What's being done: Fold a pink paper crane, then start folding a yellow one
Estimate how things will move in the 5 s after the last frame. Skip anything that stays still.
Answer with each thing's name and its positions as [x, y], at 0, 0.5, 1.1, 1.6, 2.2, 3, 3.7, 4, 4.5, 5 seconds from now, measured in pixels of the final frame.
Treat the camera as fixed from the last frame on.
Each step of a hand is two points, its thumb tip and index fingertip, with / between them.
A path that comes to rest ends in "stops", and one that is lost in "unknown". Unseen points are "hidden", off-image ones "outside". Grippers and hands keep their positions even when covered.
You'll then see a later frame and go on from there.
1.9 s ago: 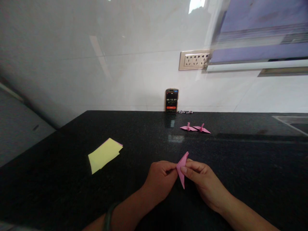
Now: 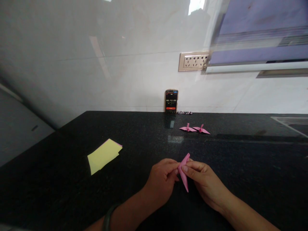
right hand: [183, 167]/[180, 174] [183, 166]/[182, 175] [184, 166]/[183, 172] [184, 166]/[184, 174] [184, 166]/[185, 174] [183, 167]/[185, 175] [181, 168]/[186, 174] stops

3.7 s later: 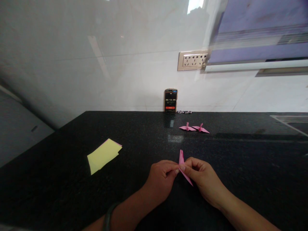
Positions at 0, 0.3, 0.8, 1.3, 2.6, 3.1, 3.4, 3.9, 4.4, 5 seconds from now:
left hand: [178, 170]/[187, 171] [177, 169]/[186, 169] [179, 170]/[187, 171] [179, 170]/[186, 169] [182, 174]/[188, 170] [184, 174]/[186, 174] [181, 171]/[181, 175] [178, 164]/[182, 167] [182, 168]/[188, 176] [180, 167]/[186, 171]
right hand: [180, 167]/[185, 173] [183, 165]/[185, 174] [182, 166]/[186, 174] [182, 167]/[187, 175] [182, 167]/[189, 167] [180, 168]/[182, 170] [182, 166]/[183, 176] [181, 166]/[183, 174] [181, 173]/[183, 176] [181, 175]/[182, 177]

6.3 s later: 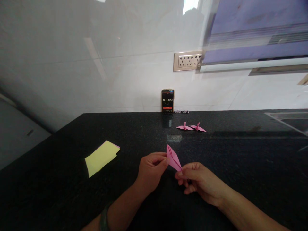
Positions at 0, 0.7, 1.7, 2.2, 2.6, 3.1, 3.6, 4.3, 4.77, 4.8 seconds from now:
partly folded pink paper crane: [173, 158] [180, 166] [181, 172] [185, 180] [182, 173] [175, 168] [180, 170] [176, 166] [180, 162] [179, 163]
left hand: [168, 160]/[172, 161] [176, 164]/[179, 168] [179, 167]/[179, 172] [182, 172]/[182, 178] [183, 171]/[184, 167] [175, 165]/[171, 157] [181, 171]/[182, 170] [176, 165]/[176, 170] [175, 163]/[177, 159] [176, 165]/[179, 160]
right hand: [177, 175]/[176, 180] [180, 162]/[185, 173] [178, 168]/[184, 172] [181, 161]/[186, 168] [183, 161]/[183, 166] [180, 177]/[172, 177] [184, 159]/[184, 163] [176, 169]/[181, 177] [181, 164]/[185, 172] [182, 165]/[185, 173]

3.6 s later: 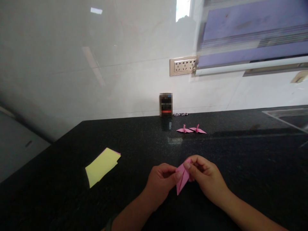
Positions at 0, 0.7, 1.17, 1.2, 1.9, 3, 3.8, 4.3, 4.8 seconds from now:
partly folded pink paper crane: [182, 176] [178, 171] [181, 167] [181, 168] [177, 169] [180, 170] [182, 168] [180, 167] [179, 167]
left hand: [183, 176]/[184, 175] [178, 170]/[178, 175] [176, 168]/[178, 164] [178, 170]/[181, 165] [180, 170]/[182, 167] [184, 176]/[185, 172] [183, 176]/[184, 171] [182, 175]/[182, 169] [175, 164]/[182, 170]
right hand: [186, 163]/[185, 168] [178, 174]/[184, 182] [183, 169]/[187, 177] [184, 170]/[187, 178] [182, 166]/[182, 167] [186, 165]/[183, 160] [189, 165]/[183, 156] [188, 163]/[183, 163] [184, 166]/[184, 173]

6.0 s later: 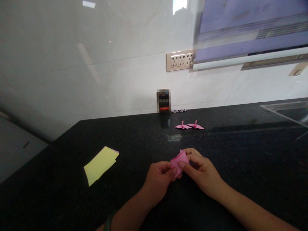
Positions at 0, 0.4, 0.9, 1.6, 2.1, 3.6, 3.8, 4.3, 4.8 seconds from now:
partly folded pink paper crane: [179, 164] [179, 164] [177, 164] [174, 166] [175, 166] [184, 171] [185, 171] [182, 169] [182, 170]
left hand: [179, 168]/[182, 174] [178, 168]/[182, 173] [178, 166]/[181, 173] [175, 165]/[179, 164] [174, 165]/[178, 162] [178, 166]/[181, 170] [178, 166]/[181, 169] [177, 163]/[180, 166] [180, 166]/[182, 167]
right hand: [181, 163]/[179, 169] [182, 161]/[180, 174] [180, 166]/[175, 176] [179, 175]/[174, 179] [178, 178]/[174, 185] [183, 166]/[183, 171] [183, 168]/[182, 170] [182, 170]/[177, 166] [182, 168]/[180, 172]

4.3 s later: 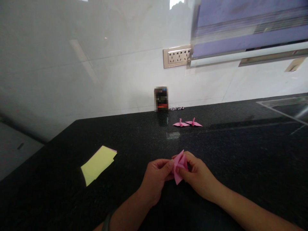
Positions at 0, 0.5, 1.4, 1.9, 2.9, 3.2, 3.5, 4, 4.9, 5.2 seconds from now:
partly folded pink paper crane: [180, 167] [180, 168] [179, 170] [179, 170] [171, 167] [168, 165] [165, 159] [171, 160] stops
left hand: [175, 161]/[177, 164] [177, 164]/[180, 165] [176, 165]/[178, 170] [176, 166]/[177, 171] [171, 161]/[174, 167] [168, 160]/[171, 166] [163, 156]/[165, 163] [171, 161]/[169, 162] [174, 162]/[172, 156] [174, 162]/[172, 156]
right hand: [179, 168]/[175, 164] [179, 166]/[178, 170] [181, 159]/[178, 161] [183, 155]/[178, 156] [176, 174]/[173, 173] [176, 175]/[175, 176] [177, 173]/[182, 176] [175, 163]/[174, 165] [177, 159]/[173, 164] [176, 159]/[176, 168]

